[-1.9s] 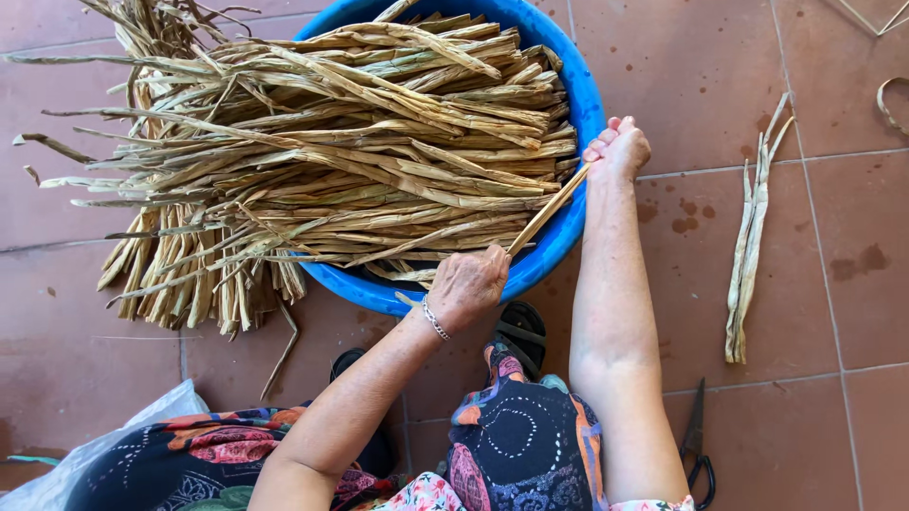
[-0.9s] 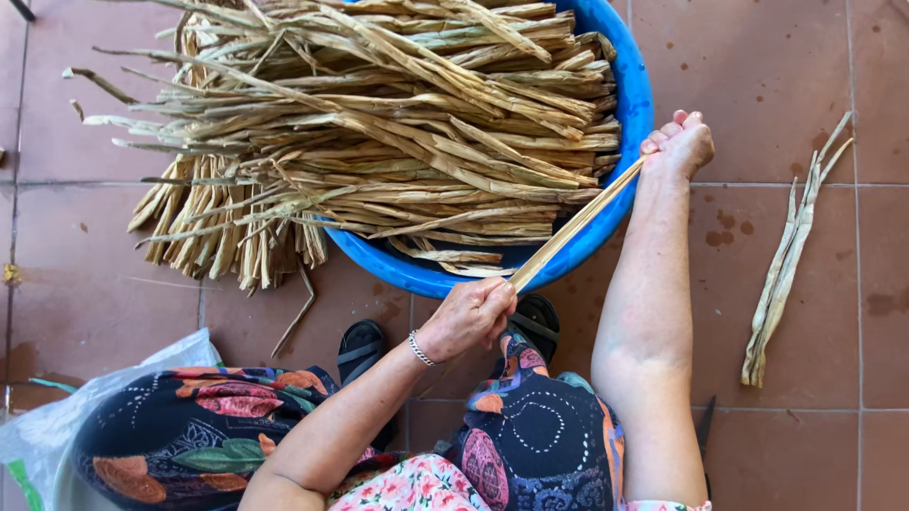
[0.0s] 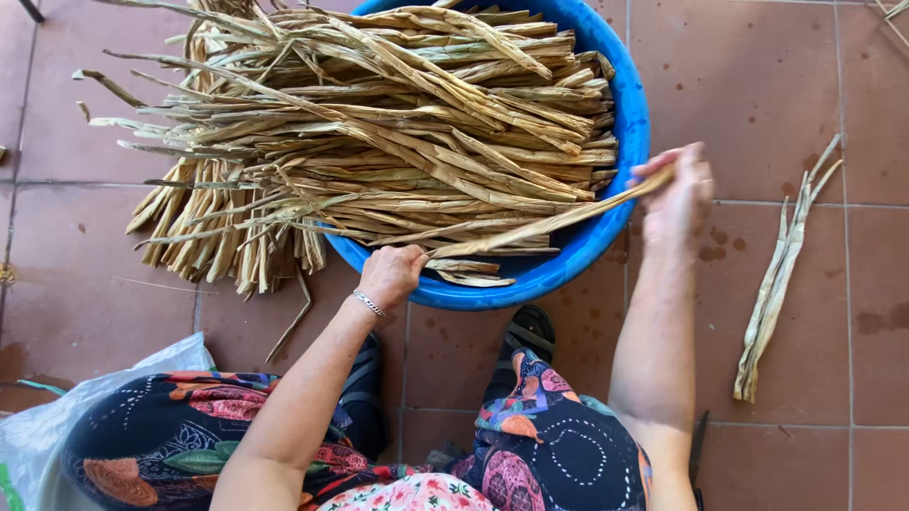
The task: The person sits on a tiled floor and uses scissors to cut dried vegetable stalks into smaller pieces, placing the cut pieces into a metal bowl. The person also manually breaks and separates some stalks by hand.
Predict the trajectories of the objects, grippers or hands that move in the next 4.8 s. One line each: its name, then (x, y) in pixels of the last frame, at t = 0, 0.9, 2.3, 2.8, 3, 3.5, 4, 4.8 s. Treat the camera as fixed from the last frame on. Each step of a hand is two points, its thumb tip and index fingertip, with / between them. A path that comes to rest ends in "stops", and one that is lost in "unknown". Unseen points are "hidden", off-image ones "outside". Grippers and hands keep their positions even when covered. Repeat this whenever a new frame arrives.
bunch of dried stalks: (533, 229) (514, 253) (549, 224) (558, 218) (533, 231) (518, 274) (516, 268) (501, 254)
left hand: (431, 255)/(423, 261) (489, 233)/(491, 224) (572, 235)/(563, 236) (500, 267)/(492, 265) (440, 238)/(442, 236) (521, 213)/(524, 207) (558, 220)/(558, 211) (571, 216)/(580, 203)
right hand: (697, 149)/(671, 156) (582, 203)/(573, 195) (649, 160)/(636, 162) (709, 158)/(696, 158) (678, 170)/(660, 174) (598, 217)/(592, 217) (578, 210)/(571, 203) (589, 206)/(572, 193)

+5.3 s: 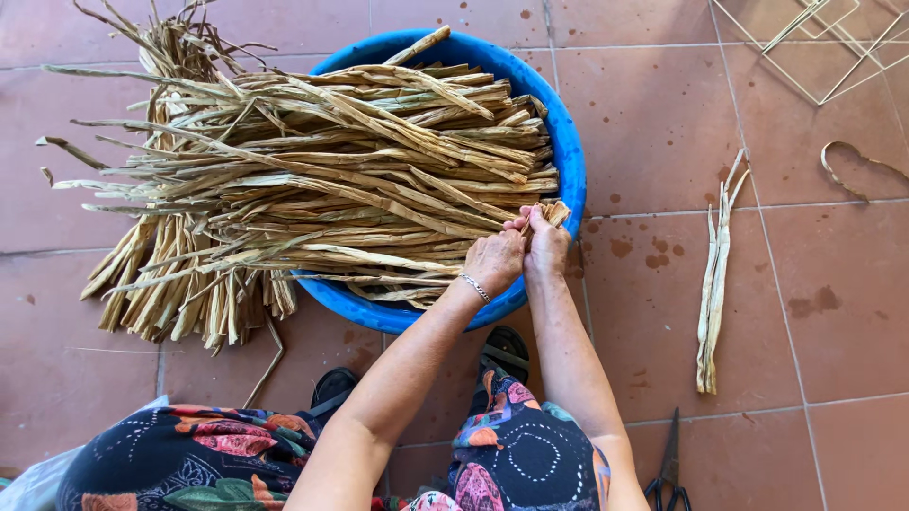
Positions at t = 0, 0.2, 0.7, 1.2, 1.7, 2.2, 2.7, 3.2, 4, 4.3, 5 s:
bunch of dried stalks: (447, 274) (476, 261) (506, 247) (484, 246) (434, 238) (446, 243) (446, 244) (478, 259) (476, 254) (496, 258) (501, 272)
left hand: (523, 237)/(514, 247) (531, 255)/(524, 260) (513, 278)/(503, 283) (456, 241)/(451, 258) (395, 240)/(399, 222) (416, 249)/(416, 248) (428, 246)/(423, 238) (464, 275)/(469, 241) (462, 242)/(463, 239) (418, 227)/(425, 217) (479, 254)/(476, 224)
right hand: (539, 201)/(529, 205) (585, 190)/(573, 192) (619, 183)/(608, 183) (551, 185)/(552, 170) (479, 251)/(470, 237) (485, 244)/(480, 235) (474, 251)/(473, 242) (479, 252)/(478, 241) (474, 251)/(472, 240) (553, 213)/(535, 216) (527, 220)/(512, 213)

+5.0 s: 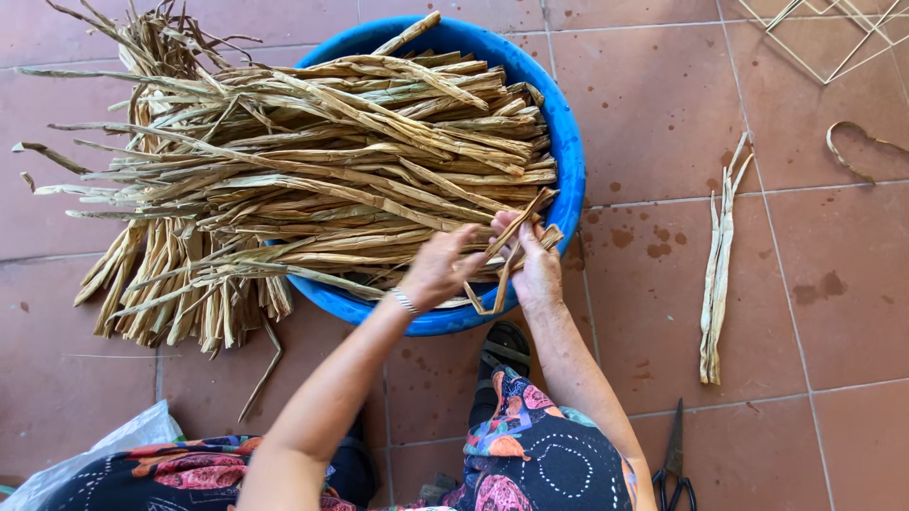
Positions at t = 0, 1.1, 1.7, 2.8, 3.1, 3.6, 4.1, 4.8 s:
bunch of dried stalks: (503, 277) (544, 255) (481, 254) (520, 278) (509, 283) (494, 283) (494, 279) (511, 234)
left hand: (479, 260)/(476, 229) (510, 299)/(506, 298) (439, 287)/(444, 250) (446, 259)/(446, 252) (448, 255)/(445, 245) (474, 232)/(472, 225) (509, 220)/(509, 209) (529, 212)/(520, 215)
right hand: (527, 223)/(512, 216) (682, 195)/(675, 196) (532, 191)/(532, 191) (629, 199)/(608, 221) (581, 213)/(565, 217) (523, 215)/(522, 210) (524, 214)/(530, 212) (555, 173)/(546, 179)

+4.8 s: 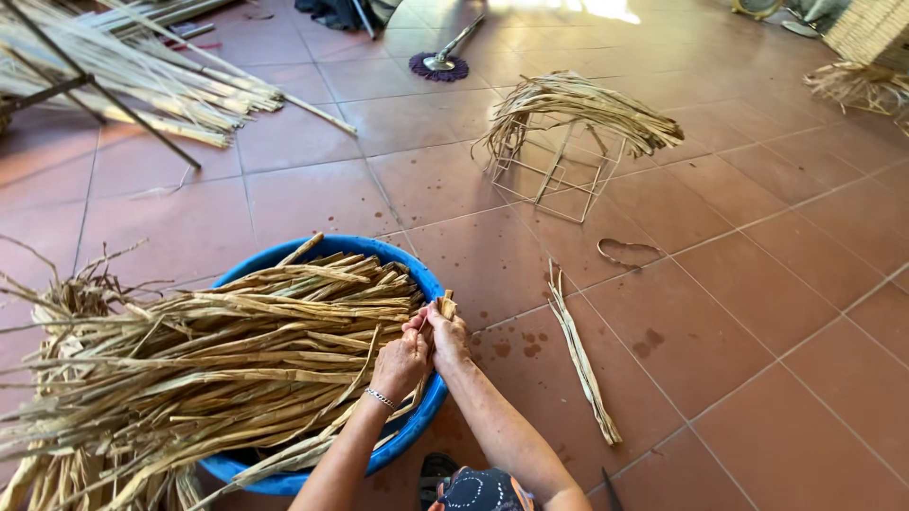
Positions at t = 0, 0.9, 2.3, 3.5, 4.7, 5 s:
bunch of dried stalks: (412, 362) (447, 352) (426, 381) (446, 358) (451, 376) (440, 372)
left hand: (420, 338)/(415, 344) (413, 405)/(407, 409) (416, 320)/(415, 319) (404, 402)/(399, 405) (390, 343)/(390, 334) (425, 323)/(425, 317)
right hand: (432, 304)/(427, 310) (529, 276)/(522, 279) (423, 307)/(416, 301) (526, 281)/(522, 286) (494, 294)/(492, 298) (443, 303)/(435, 301)

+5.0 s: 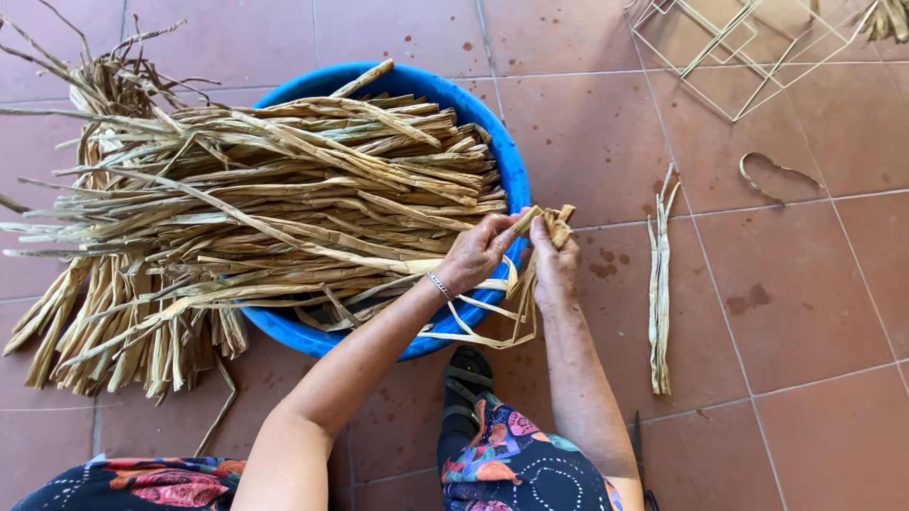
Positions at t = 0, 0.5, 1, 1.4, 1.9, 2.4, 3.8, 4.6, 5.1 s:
bunch of dried stalks: (514, 291) (511, 300) (479, 273) (522, 280) (524, 274) (529, 268) (486, 227) (440, 232) (411, 290)
left hand: (511, 232)/(511, 224) (531, 235)/(530, 230) (542, 266)/(537, 266) (520, 291)/(517, 305) (452, 334)/(440, 360) (362, 319)/(357, 319) (501, 269)/(491, 203) (374, 272)/(349, 245) (376, 285)/(376, 285)
right hand: (541, 217)/(529, 210) (538, 216)/(529, 217) (602, 198)/(593, 205) (615, 205)/(606, 211) (660, 213)/(655, 215) (689, 205)/(676, 210) (512, 141)/(505, 163) (515, 185)/(514, 189) (436, 283)/(445, 269)

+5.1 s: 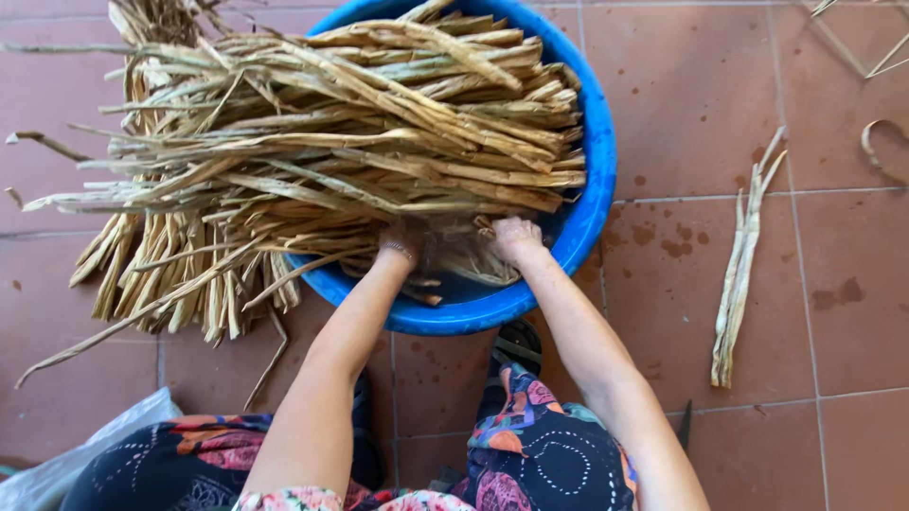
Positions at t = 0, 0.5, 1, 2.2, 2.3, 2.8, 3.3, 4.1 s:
bunch of dried stalks: (457, 244) (523, 167) (492, 181) (805, 279) (795, 267) (794, 274) (786, 302) (786, 302)
single dried stalk: hidden hidden hidden hidden hidden hidden (434, 181) (507, 246)
left hand: (419, 232)/(419, 231) (390, 142)/(393, 133) (382, 158)/(386, 151) (511, 258)/(523, 237) (491, 254)/(500, 234) (461, 242)/(463, 221) (461, 245)/(463, 242) (486, 256)/(488, 234)
right hand: (485, 240)/(497, 225) (654, 122)/(660, 109) (626, 180)/(621, 186) (782, 383)/(749, 361) (765, 378)/(753, 381) (711, 362)/(727, 356) (685, 327)/(692, 298) (556, 231)/(560, 222)

